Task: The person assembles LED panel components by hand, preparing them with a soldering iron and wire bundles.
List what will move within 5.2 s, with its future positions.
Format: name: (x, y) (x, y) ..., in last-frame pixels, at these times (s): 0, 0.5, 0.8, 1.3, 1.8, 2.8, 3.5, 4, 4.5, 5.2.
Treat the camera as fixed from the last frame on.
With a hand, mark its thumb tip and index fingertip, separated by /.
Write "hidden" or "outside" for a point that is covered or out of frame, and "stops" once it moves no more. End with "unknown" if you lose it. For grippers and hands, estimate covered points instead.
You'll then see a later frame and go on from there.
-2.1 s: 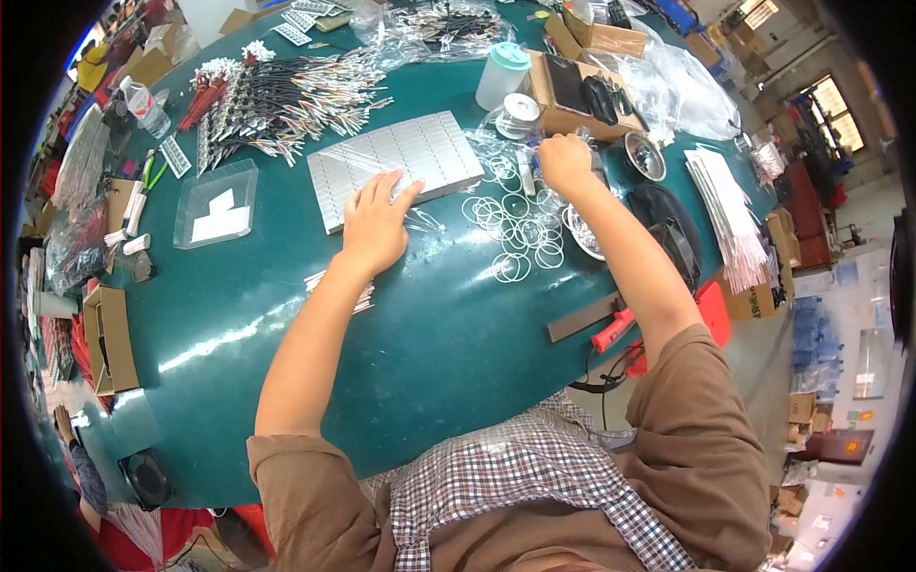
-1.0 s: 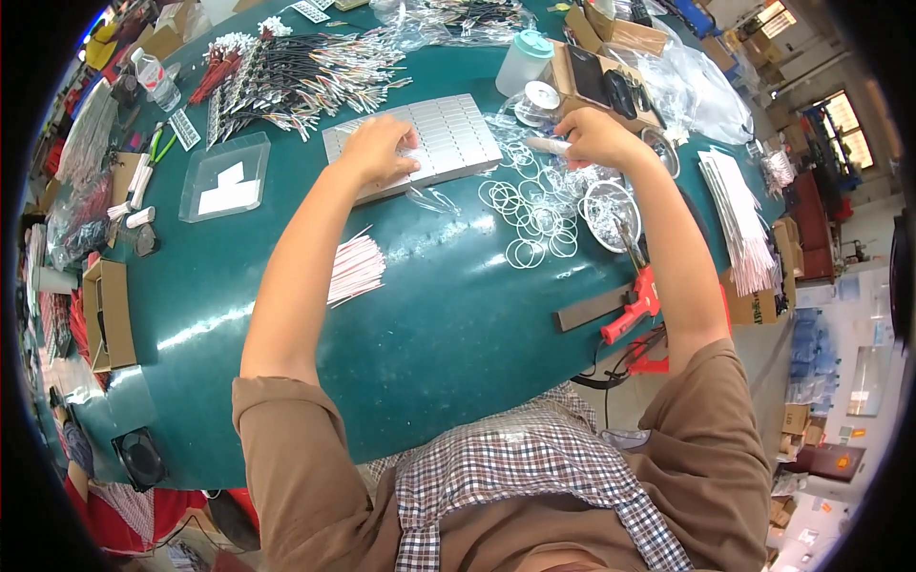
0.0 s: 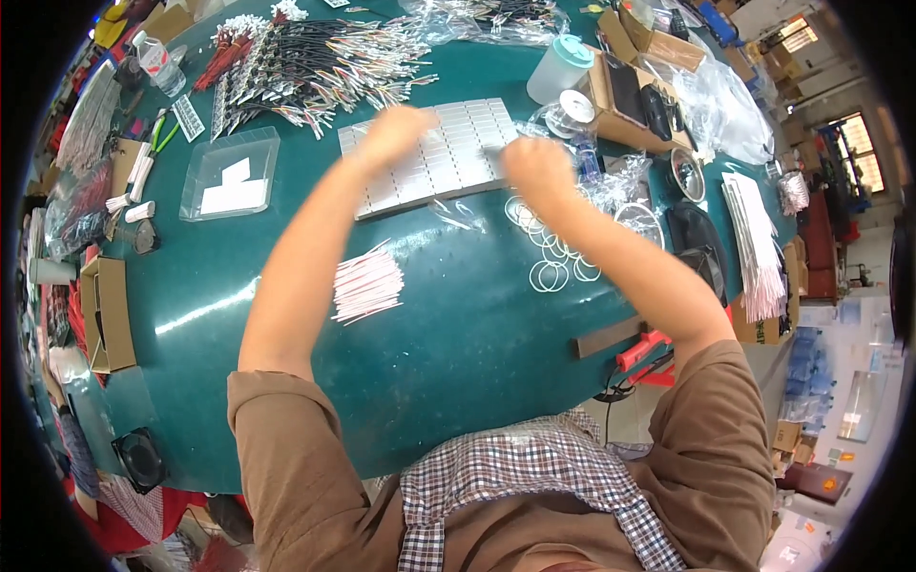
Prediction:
small metal blade: (495, 150) (431, 187) (433, 186) (414, 214) (405, 223) (535, 190) (543, 191) (524, 180) hidden hidden
left hand: (437, 118)/(421, 136) (401, 111)/(386, 80) (387, 128)/(379, 116) (412, 140)/(407, 113) (412, 139)/(407, 113) (404, 140)/(402, 115) (403, 142)/(402, 115) (410, 142)/(404, 120) (418, 141)/(409, 117) (401, 202)/(409, 163)
right hand: (519, 164)/(520, 161) (476, 197)/(466, 185) (470, 193)/(463, 183) (428, 230)/(438, 211) (416, 242)/(438, 234) (548, 206)/(563, 205) (553, 205)/(570, 203) (519, 187)/(540, 189) (502, 119)/(505, 129) (446, 192)/(445, 127)

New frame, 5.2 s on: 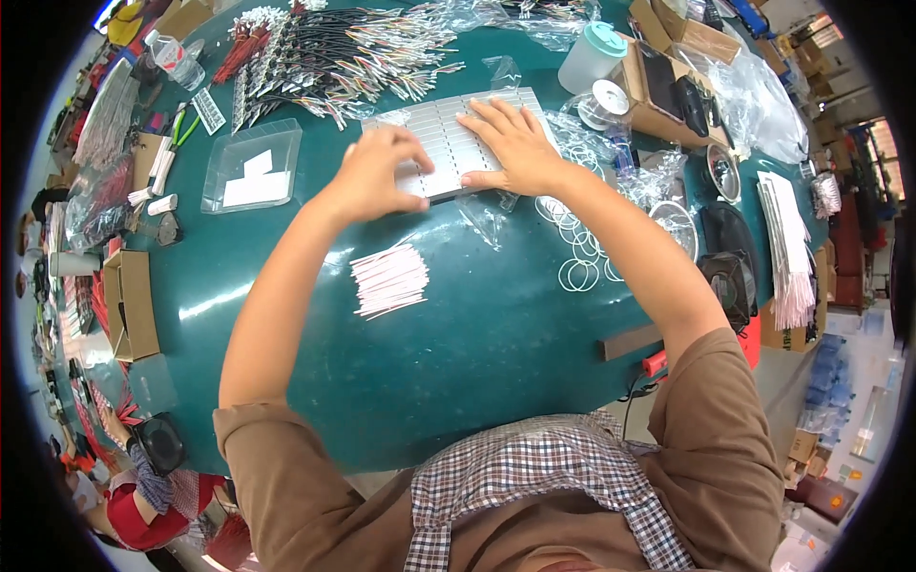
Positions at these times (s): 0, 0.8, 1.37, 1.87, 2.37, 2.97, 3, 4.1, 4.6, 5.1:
stack of LED panels: (458, 144) (458, 144) (458, 144) (460, 146) (453, 137) (502, 388) (503, 395) (504, 424) (504, 417) (513, 424)
clear plastic wrap strip: (386, 122) (355, 115) (377, 98) (377, 98) hidden hidden hidden hidden hidden hidden
crumpled clear plastic wrap: (484, 219) (484, 219) (484, 219) (484, 219) (484, 219) (484, 219) (484, 219) (484, 219) (454, 346) (540, 144)
left hand: (416, 197)/(423, 156) (334, 99)/(326, 103) (348, 94)/(343, 97) (378, 140)/(381, 160) (376, 153)/(369, 149) (430, 406)/(398, 385) (433, 414)/(403, 395) (443, 428)/(419, 412) (448, 424)/(418, 416) (454, 448)/(432, 442)
right hand: (463, 186)/(461, 117) (460, 183)/(461, 116) (508, 126)/(528, 101) (505, 106)/(524, 115) (512, 108)/(532, 74) (585, 369)/(584, 331) (583, 379)/(582, 344) (421, 436)/(384, 390) (464, 363)/(468, 355) (588, 106)/(597, 83)

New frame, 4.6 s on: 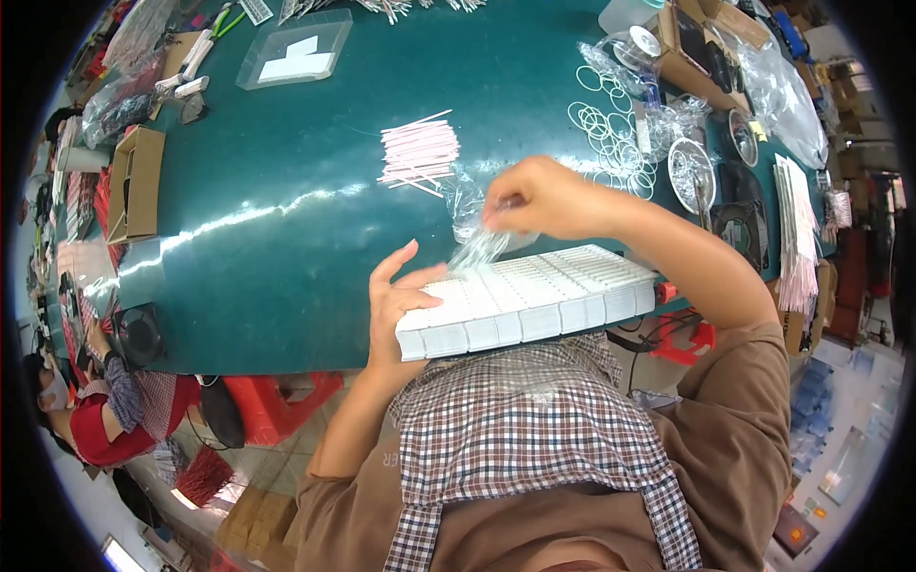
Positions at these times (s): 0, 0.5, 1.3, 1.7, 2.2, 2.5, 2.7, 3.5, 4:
stack of LED panels: (524, 300) (529, 318) (519, 286) (481, 199) (546, 280) (517, 288) (518, 285) (512, 279) (529, 271)
crumpled clear plastic wrap: (477, 229) (576, 55) stops
left hand: (457, 314)/(427, 295) (459, 342)/(438, 327) (455, 310)/(399, 258) (486, 313)/(433, 242) (459, 299)/(466, 284) (477, 315)/(498, 300) (471, 322)/(504, 303) (472, 336)/(432, 273) (489, 324)/(461, 267)
right hand: (488, 238)/(491, 235) (631, 30)/(640, 16) (512, 298)/(498, 278) (528, 312)/(548, 197) (685, 211)/(603, 205) (590, 248)/(565, 231) (588, 251)/(563, 223) (565, 231)/(549, 196) (568, 213)/(578, 184)

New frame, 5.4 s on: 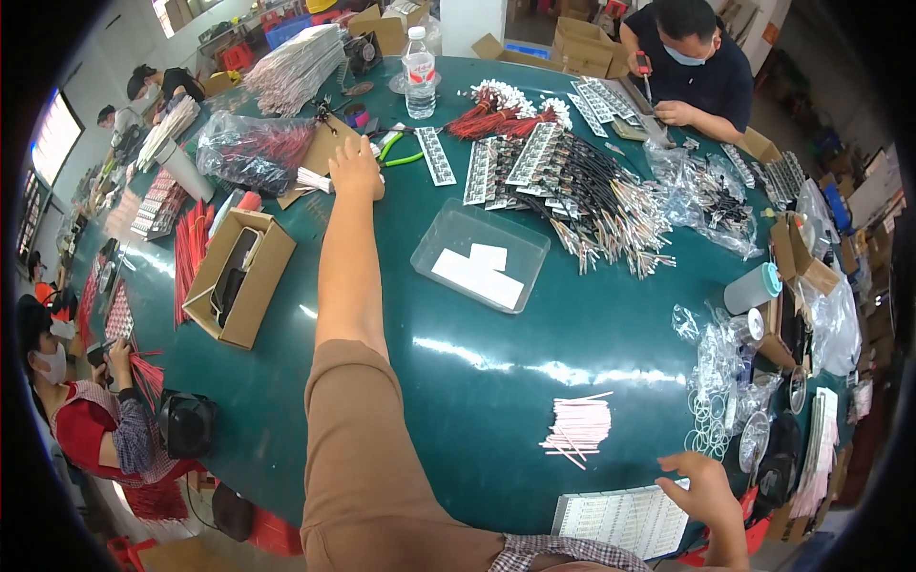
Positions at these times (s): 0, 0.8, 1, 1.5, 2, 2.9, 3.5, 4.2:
pink-white wire bundle: hidden hidden hidden hidden (642, 360) (661, 454) (588, 340) (572, 376)
pink-white wire bundle: hidden hidden hidden (587, 243) (678, 369) (676, 377) stops
pink-white wire bundle: hidden hidden hidden (587, 198) (677, 331) (684, 345) stops
left hand: (366, 176)/(363, 133) (358, 165)/(330, 159) (358, 172)/(331, 170) (557, 254)/(580, 227) (654, 367)/(673, 351) (676, 435)/(675, 444) (601, 353)/(582, 346) (580, 396)/(573, 363)
right hand: (660, 484)/(664, 462) (657, 484)/(661, 464) (655, 487)/(659, 466) (663, 495)/(667, 473) (671, 526)/(679, 503) (673, 474)/(679, 474) (690, 452)/(693, 452) (643, 375)/(646, 374)

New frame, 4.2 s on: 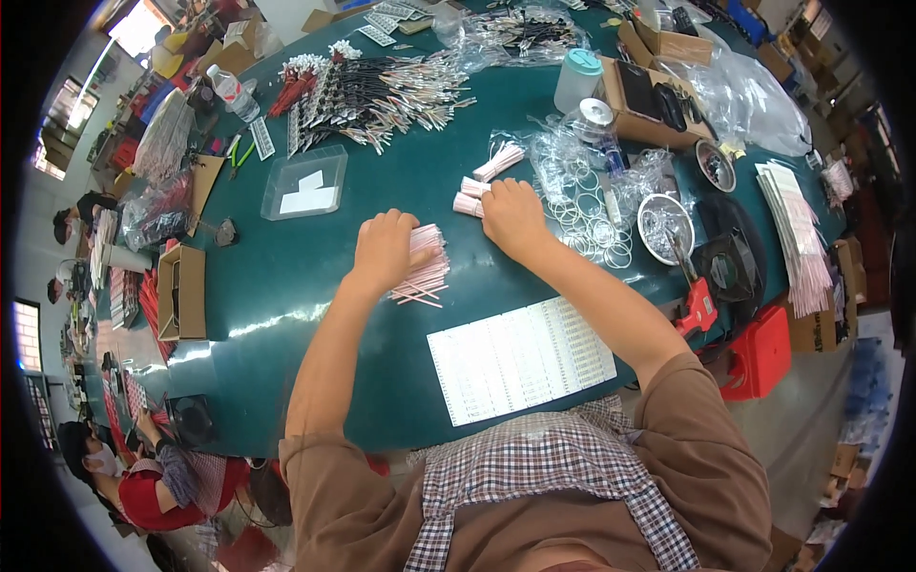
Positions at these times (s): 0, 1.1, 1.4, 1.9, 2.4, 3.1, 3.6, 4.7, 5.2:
pink-white wire bundle: (474, 206) (485, 267) (442, 244) (424, 244) hidden hidden hidden hidden hidden
pink-white wire bundle: (478, 189) (478, 189) (478, 189) (487, 192) (483, 201) (468, 274) (454, 262) (432, 248) hidden
pink-white wire bundle: (499, 162) (499, 162) (499, 162) (499, 162) (499, 162) (499, 162) (499, 162) (471, 161) (473, 229)
left hand: (431, 254)/(412, 229) (492, 222)/(499, 242) (428, 191)/(453, 209) (447, 261)/(428, 246) (464, 276)/(438, 219) (447, 214)/(455, 221) (427, 202)/(435, 213) (463, 267)/(443, 230) (466, 192)/(493, 198)
right hand: (488, 211)/(490, 208) (506, 268)/(506, 267) (516, 297)/(520, 296) (521, 208)/(523, 203) (493, 217)/(501, 207) (481, 285)/(479, 281) (471, 297)/(478, 296) (480, 173)/(472, 158) (466, 244)/(477, 210)

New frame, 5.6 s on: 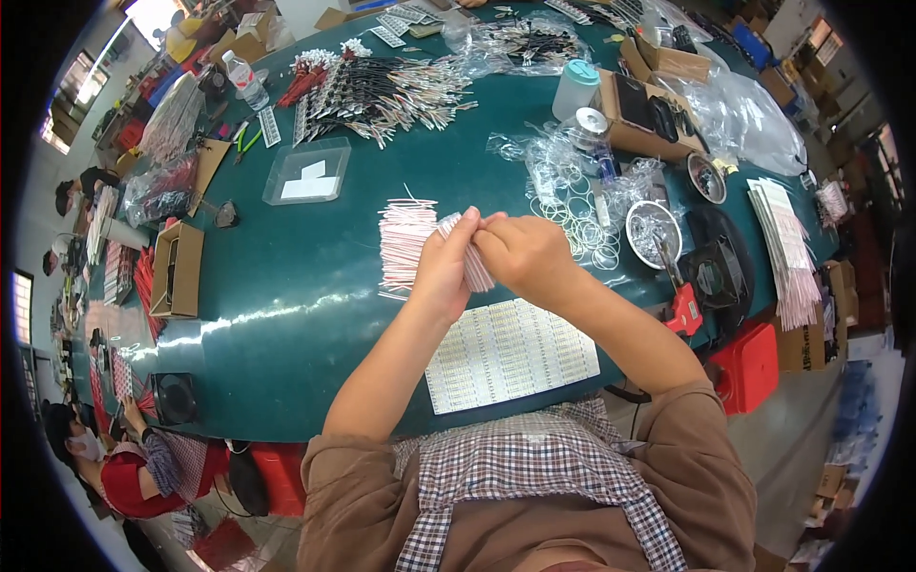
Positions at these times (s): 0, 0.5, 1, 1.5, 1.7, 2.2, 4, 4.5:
pink-white wire bundle: (468, 255) (467, 274) (427, 233) (420, 208) (424, 222) hidden hidden hidden
red soldering gun: (684, 310) (684, 310) (684, 310) (684, 310) (684, 310) (684, 310) (732, 328) (755, 351)
left hand: (469, 208)/(488, 217) (464, 221)/(481, 242) (407, 182)/(421, 202) (430, 204)/(412, 198) (436, 228)/(424, 212) (441, 278)/(437, 206) (620, 234)/(619, 203) (614, 177)/(612, 170)
right hand: (488, 242)/(484, 238) (499, 291)/(508, 294) (488, 300)/(495, 300) (577, 241)/(586, 231) (563, 253)/(575, 238) (605, 303)/(612, 288) (710, 353)/(719, 329) (728, 372)/(739, 347)

